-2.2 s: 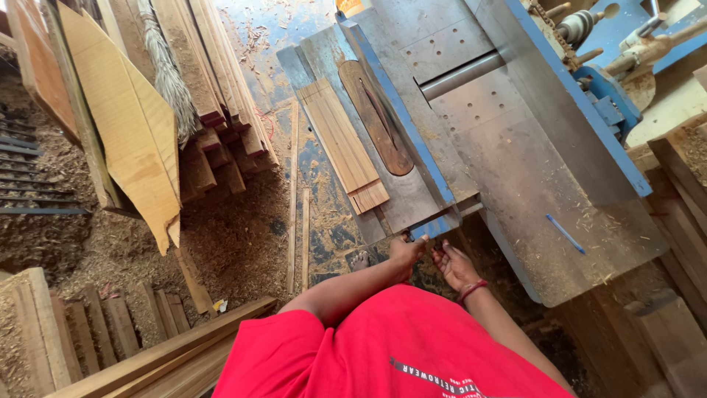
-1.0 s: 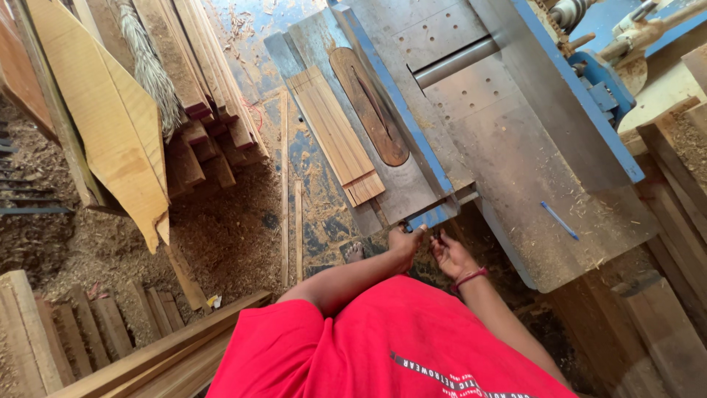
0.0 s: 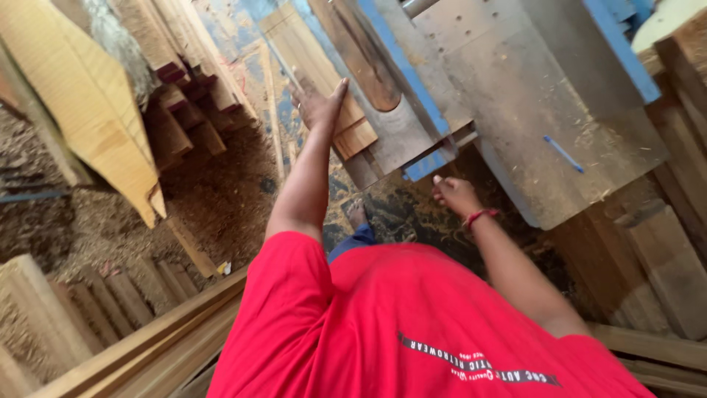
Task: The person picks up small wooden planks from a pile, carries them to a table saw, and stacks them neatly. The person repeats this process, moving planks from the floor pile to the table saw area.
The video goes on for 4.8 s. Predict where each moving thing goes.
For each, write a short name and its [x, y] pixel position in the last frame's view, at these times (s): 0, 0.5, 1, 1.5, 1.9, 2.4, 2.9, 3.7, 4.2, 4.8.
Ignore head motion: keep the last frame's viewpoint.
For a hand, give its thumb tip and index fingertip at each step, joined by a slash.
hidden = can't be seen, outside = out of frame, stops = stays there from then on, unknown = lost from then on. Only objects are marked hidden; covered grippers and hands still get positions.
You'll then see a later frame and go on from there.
short wide wooden plank with tenon ends: [317, 83] [410, 163] [408, 144] [402, 138] [403, 136] [405, 135] [402, 127] [414, 127] [413, 134] [358, 325]
left hand: [348, 84]/[292, 72] [396, 162]/[374, 143] [397, 142]/[372, 127] [392, 134]/[367, 120] [391, 132]/[366, 118] [389, 127]/[364, 112] [389, 126]/[366, 111] [401, 134]/[393, 122] [383, 169]/[373, 144] [384, 340]/[357, 378]
right hand: [437, 182]/[435, 194] [454, 211]/[450, 205] [458, 193]/[454, 186] [454, 186]/[449, 178] [453, 183]/[449, 177] [472, 180]/[477, 179] [686, 397]/outside [518, 315]/[512, 310] [464, 189]/[460, 188] [415, 319]/[418, 321]

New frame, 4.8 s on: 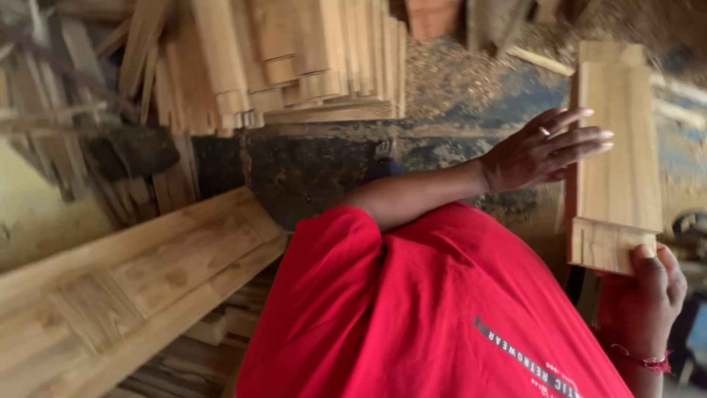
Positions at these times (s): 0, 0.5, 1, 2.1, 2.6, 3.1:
short wide wooden plank with tenon ends: [615, 157] [352, 63] [298, 22] [280, 121] [377, 176] [466, 108]
long narrow wooden rail with mortise slots: hidden hidden hidden outside outside [260, 30]
left hand: [575, 178]/[611, 141] [305, 96]/[307, 62] [142, 47]/[126, 31] outside outside [305, 45]/outside
right hand: [642, 258]/[629, 256] [341, 121]/[351, 89] [269, 66]/[285, 51] [266, 123]/[283, 126] [348, 163]/[370, 162] [405, 112]/[445, 106]

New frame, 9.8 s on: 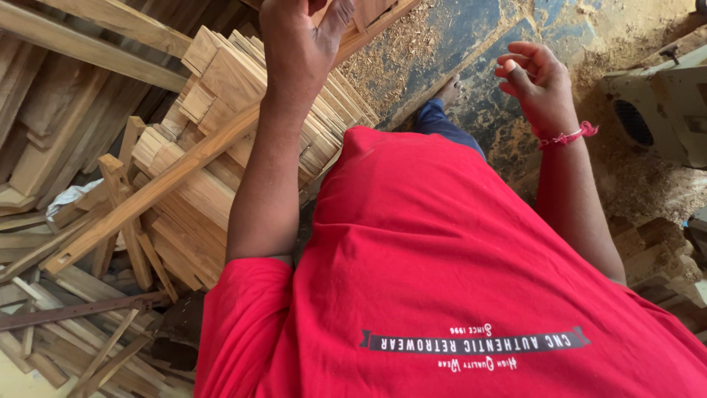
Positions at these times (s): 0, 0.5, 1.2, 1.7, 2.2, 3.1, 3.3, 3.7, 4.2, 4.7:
short wide wooden plank with tenon ends: [365, 11] [366, 6] outside [428, 71] [465, 67] outside outside outside outside outside
left hand: outside outside outside [390, 110]/[403, 101] [227, 166]/[208, 144] outside outside outside outside outside
right hand: [507, 63]/[511, 47] [505, 68]/[507, 55] [513, 68]/[514, 56] [489, 97]/[442, 80] [479, 131]/[483, 89] outside outside outside outside outside

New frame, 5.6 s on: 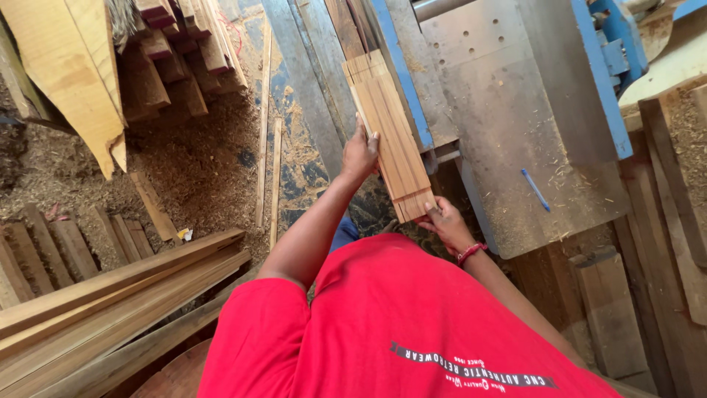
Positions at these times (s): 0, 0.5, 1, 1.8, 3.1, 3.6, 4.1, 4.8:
short wide wooden plank with tenon ends: [389, 136] [381, 165] [336, 113] [337, 116] [337, 116] [337, 116] [366, 148] [391, 143]
left hand: [377, 135]/[355, 111] [394, 219]/[387, 221] [349, 189]/[351, 196] [396, 183]/[397, 197] [397, 218]/[393, 224] [312, 161]/[303, 150] [358, 153]/[333, 126] [383, 149]/[358, 123]
right hand: [428, 203]/[424, 202] [424, 225]/[417, 221] [413, 203]/[421, 190] [408, 195]/[413, 191] [412, 191]/[406, 194] [418, 192]/[402, 198] [404, 217]/[402, 220] [426, 218]/[424, 217]

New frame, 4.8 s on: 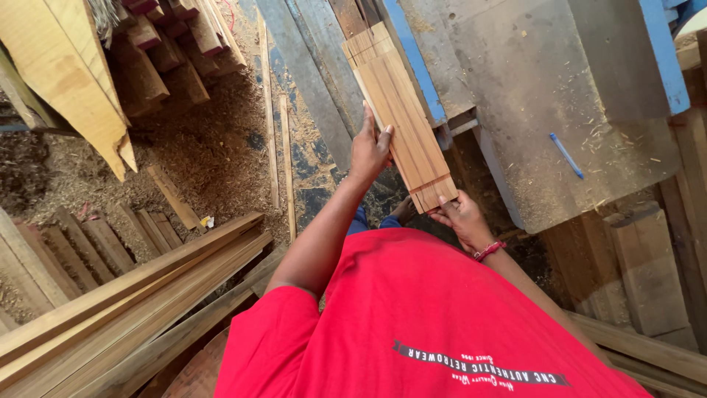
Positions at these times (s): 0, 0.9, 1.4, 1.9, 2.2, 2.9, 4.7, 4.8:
short wide wooden plank with tenon ends: [399, 118] [393, 107] [393, 105] [392, 100] [390, 96] [417, 147] outside outside
left hand: [390, 128]/[360, 101] [384, 117]/[353, 89] [383, 112]/[352, 86] [380, 106]/[351, 81] [378, 102]/[351, 76] [393, 160]/[374, 127] outside outside
right hand: [442, 196]/[440, 194] [437, 188]/[436, 186] [428, 193]/[422, 201] [428, 187]/[424, 196] [426, 183]/[421, 192] [458, 226]/[452, 231] outside outside

